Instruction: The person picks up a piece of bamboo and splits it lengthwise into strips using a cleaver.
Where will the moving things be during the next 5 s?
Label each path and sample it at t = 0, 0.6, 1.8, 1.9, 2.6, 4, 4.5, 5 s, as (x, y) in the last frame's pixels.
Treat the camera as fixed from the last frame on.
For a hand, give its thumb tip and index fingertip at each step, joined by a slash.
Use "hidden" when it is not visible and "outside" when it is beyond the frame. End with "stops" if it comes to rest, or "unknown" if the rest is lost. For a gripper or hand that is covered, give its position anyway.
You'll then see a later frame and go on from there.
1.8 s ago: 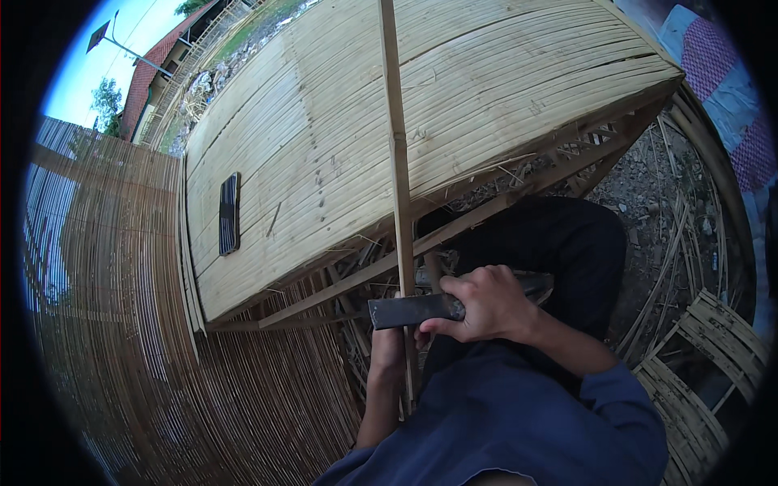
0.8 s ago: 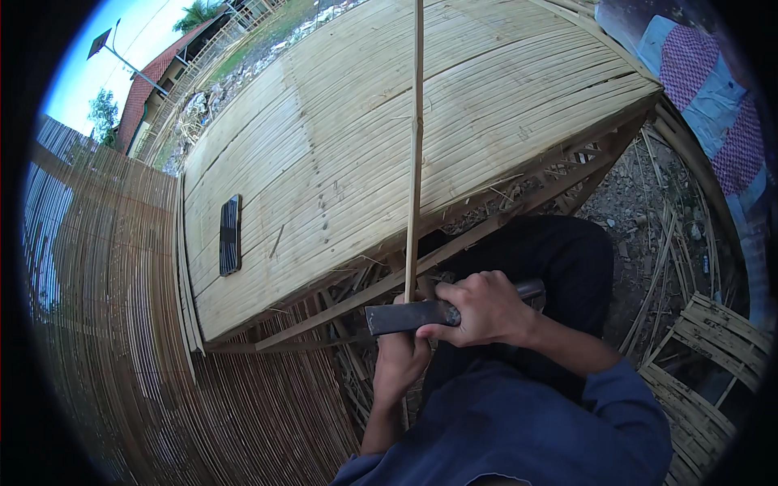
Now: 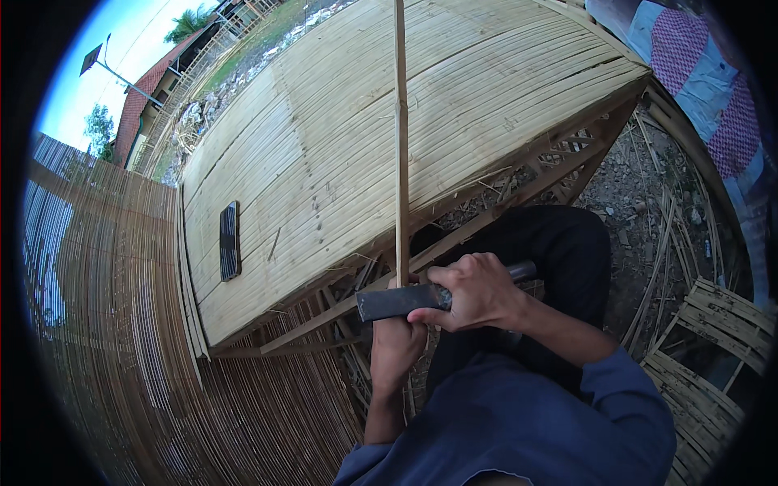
long bamboo strip: (402, 176) (405, 174) (410, 165) (411, 165) (427, 160) (431, 157) (431, 152) (423, 154)
steel cleaver with metal handle: (438, 296) (444, 290) (444, 255) (442, 274) (448, 262) (446, 275) (443, 284) (440, 264)
left hand: (420, 306)/(416, 280) (419, 297)/(419, 272) (422, 290)/(423, 278) (421, 294)/(423, 281) (430, 286)/(434, 282) (434, 283)/(435, 275) (432, 286)/(435, 274) (426, 273)/(428, 276)
right hand: (411, 322)/(440, 279) (414, 315)/(442, 275) (415, 299)/(454, 264) (415, 299)/(454, 265) (420, 293)/(457, 258) (420, 290)/(456, 254) (421, 304)/(456, 268) (411, 293)/(453, 257)

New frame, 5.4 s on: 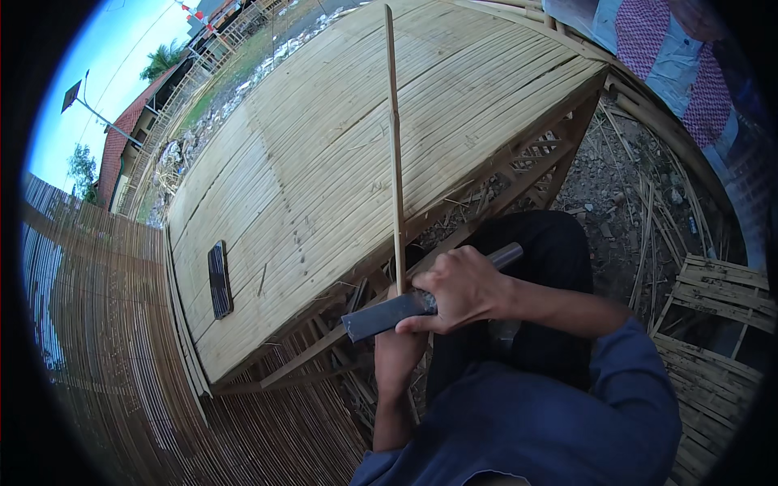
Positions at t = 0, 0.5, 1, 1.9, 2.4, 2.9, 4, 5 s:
long bamboo strip: (397, 177) (400, 175) (401, 171) (400, 175) (404, 183) (405, 196) (412, 208) (409, 201)
steel cleaver with metal handle: (424, 301) (432, 279) (430, 270) (432, 275) (433, 261) (440, 258) (434, 298) (439, 295)
left hand: (413, 296)/(415, 293) (415, 290)/(421, 288) (410, 292)/(415, 288) (410, 296)/(414, 287) (412, 302)/(414, 296) (414, 324)/(414, 314) (412, 333)/(411, 329) (414, 321)/(417, 319)
right hand: (402, 310)/(439, 272) (410, 292)/(451, 259) (406, 299)/(445, 264) (409, 286)/(450, 259) (405, 261)/(446, 242) (411, 279)/(453, 258) (412, 307)/(453, 272) (416, 325)/(455, 282)

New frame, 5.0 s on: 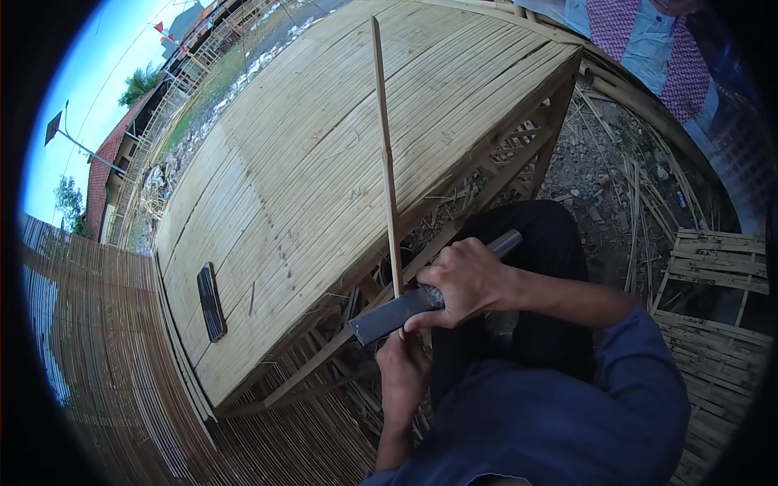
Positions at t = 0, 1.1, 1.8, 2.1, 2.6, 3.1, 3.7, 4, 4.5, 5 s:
long bamboo strip: (391, 207) (397, 209) (398, 197) (399, 200) (403, 195) (379, 182) (171, 69) (163, 102) (196, 71) (237, 86)
steel cleaver with metal handle: (430, 298) (433, 287) (442, 220) (444, 230) (434, 219) (479, 264) (484, 252) (494, 255) (366, 137) (297, 145)
left hand: (408, 326)/(412, 324) (413, 329)/(412, 317) (417, 331)/(415, 320) (417, 341)/(415, 331) (412, 340)/(405, 323) (411, 315)/(399, 311) (233, 155)/(237, 153) (225, 162)/(239, 141) (250, 131)/(263, 134) (255, 156)/(280, 167)
right hand: (410, 330)/(445, 284) (409, 305)/(449, 270) (412, 251)/(458, 239) (414, 248)/(461, 246) (416, 226)/(460, 236) (464, 268)/(472, 277) (468, 274)/(478, 248) (484, 263)/(489, 243) (335, 178)/(350, 126) (285, 172)/(299, 136)

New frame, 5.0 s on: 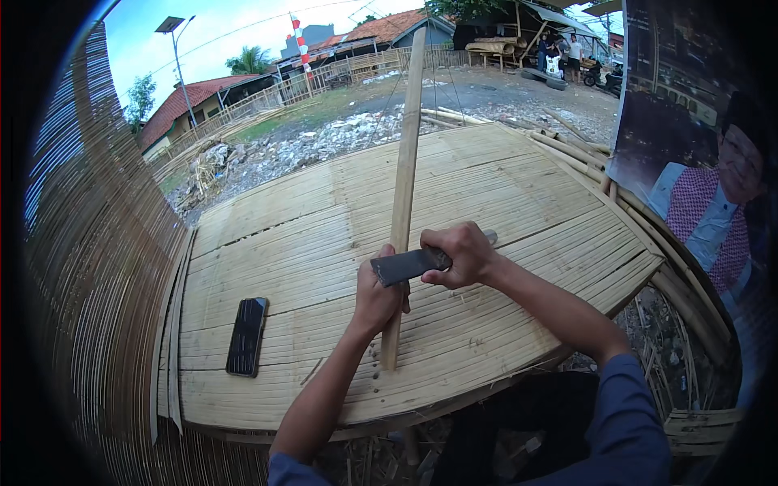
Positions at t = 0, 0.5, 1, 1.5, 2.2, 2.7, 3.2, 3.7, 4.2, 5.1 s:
long bamboo strip: (407, 164) (437, 164) (428, 162) (403, 191) (411, 190) (402, 194) (404, 189) (418, 197) (418, 195) (413, 230)
steel cleaver with metal handle: (434, 258) (440, 274) (435, 270) (433, 278) (432, 290) (433, 276) (434, 273) (434, 294) (433, 284) (430, 270)
left hand: (390, 243)/(406, 267) (404, 248)/(415, 281) (400, 245)/(412, 274) (390, 244)/(409, 273) (390, 242)/(410, 276) (389, 242)/(409, 275) (387, 239)/(405, 275) (404, 253)/(409, 275) (400, 250)/(415, 269) (368, 249)/(410, 268)
right hand: (417, 278)/(435, 248) (422, 300)/(440, 266) (419, 290)/(446, 260) (414, 301)/(443, 270) (415, 314)/(442, 280) (413, 300)/(447, 272) (414, 296)/(446, 270) (415, 318)/(435, 281) (413, 309)/(434, 273) (416, 298)/(434, 257)

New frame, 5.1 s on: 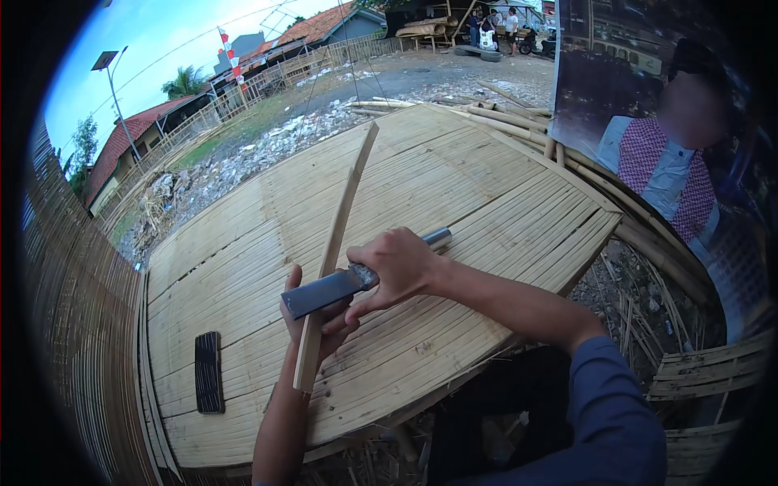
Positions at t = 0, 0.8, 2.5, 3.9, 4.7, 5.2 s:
long bamboo strip: (336, 237) (379, 225) (339, 162) (350, 158) (348, 158) (332, 166)
steel cleaver with metal handle: (361, 276) (373, 253) (370, 262) (372, 272) (371, 265) (366, 273)
left hand: (296, 266)/(339, 279) (303, 261)/(365, 274) (355, 271)/(364, 286) (360, 283)/(363, 280) (354, 275)/(360, 287) (352, 288)/(350, 265)
right hand: (351, 309)/(364, 261) (365, 275)/(371, 238) (347, 295)/(375, 250) (348, 293)/(377, 253) (348, 293)/(383, 257) (347, 303)/(372, 256)

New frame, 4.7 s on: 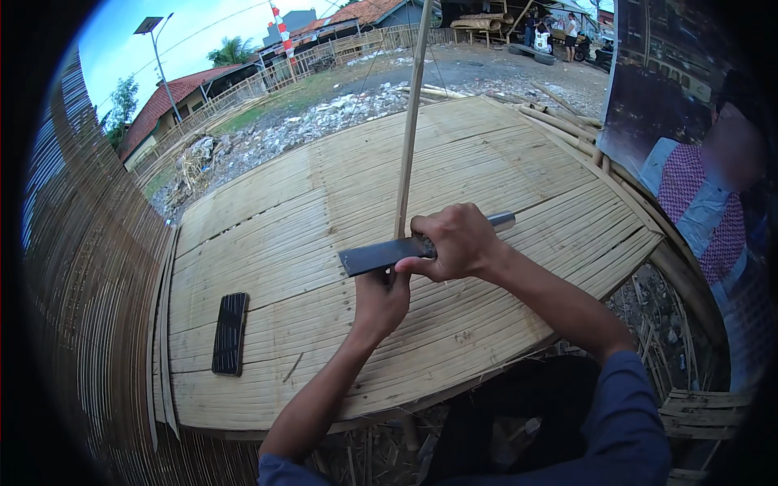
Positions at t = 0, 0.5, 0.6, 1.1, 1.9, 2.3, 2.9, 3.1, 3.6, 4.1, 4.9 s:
long bamboo strip: (410, 136) (392, 142) (395, 144) (407, 141) (408, 157) (402, 146) (408, 142) (405, 136) (416, 146) (404, 151) (413, 158)
steel cleaver with metal handle: (421, 247) (414, 253) (419, 256) (417, 256) (415, 263) (424, 232) (422, 226) (420, 237) (425, 259) (434, 221) (430, 233)
left hand: (400, 254)/(404, 267) (396, 267)/(397, 244) (396, 270)/(398, 247) (402, 271)/(405, 257) (402, 277)/(408, 267) (402, 261)/(404, 270) (406, 260)/(408, 271) (401, 265)/(404, 270) (404, 265)/(408, 260) stops
right hand: (394, 271)/(432, 240) (391, 281)/(421, 238) (390, 286)/(424, 244) (392, 290)/(423, 244) (393, 276)/(433, 244) (395, 254)/(438, 231) (395, 252)/(439, 225) (395, 261)/(437, 232) (403, 274)/(436, 235) (407, 245)/(446, 222) (406, 259)/(443, 222)

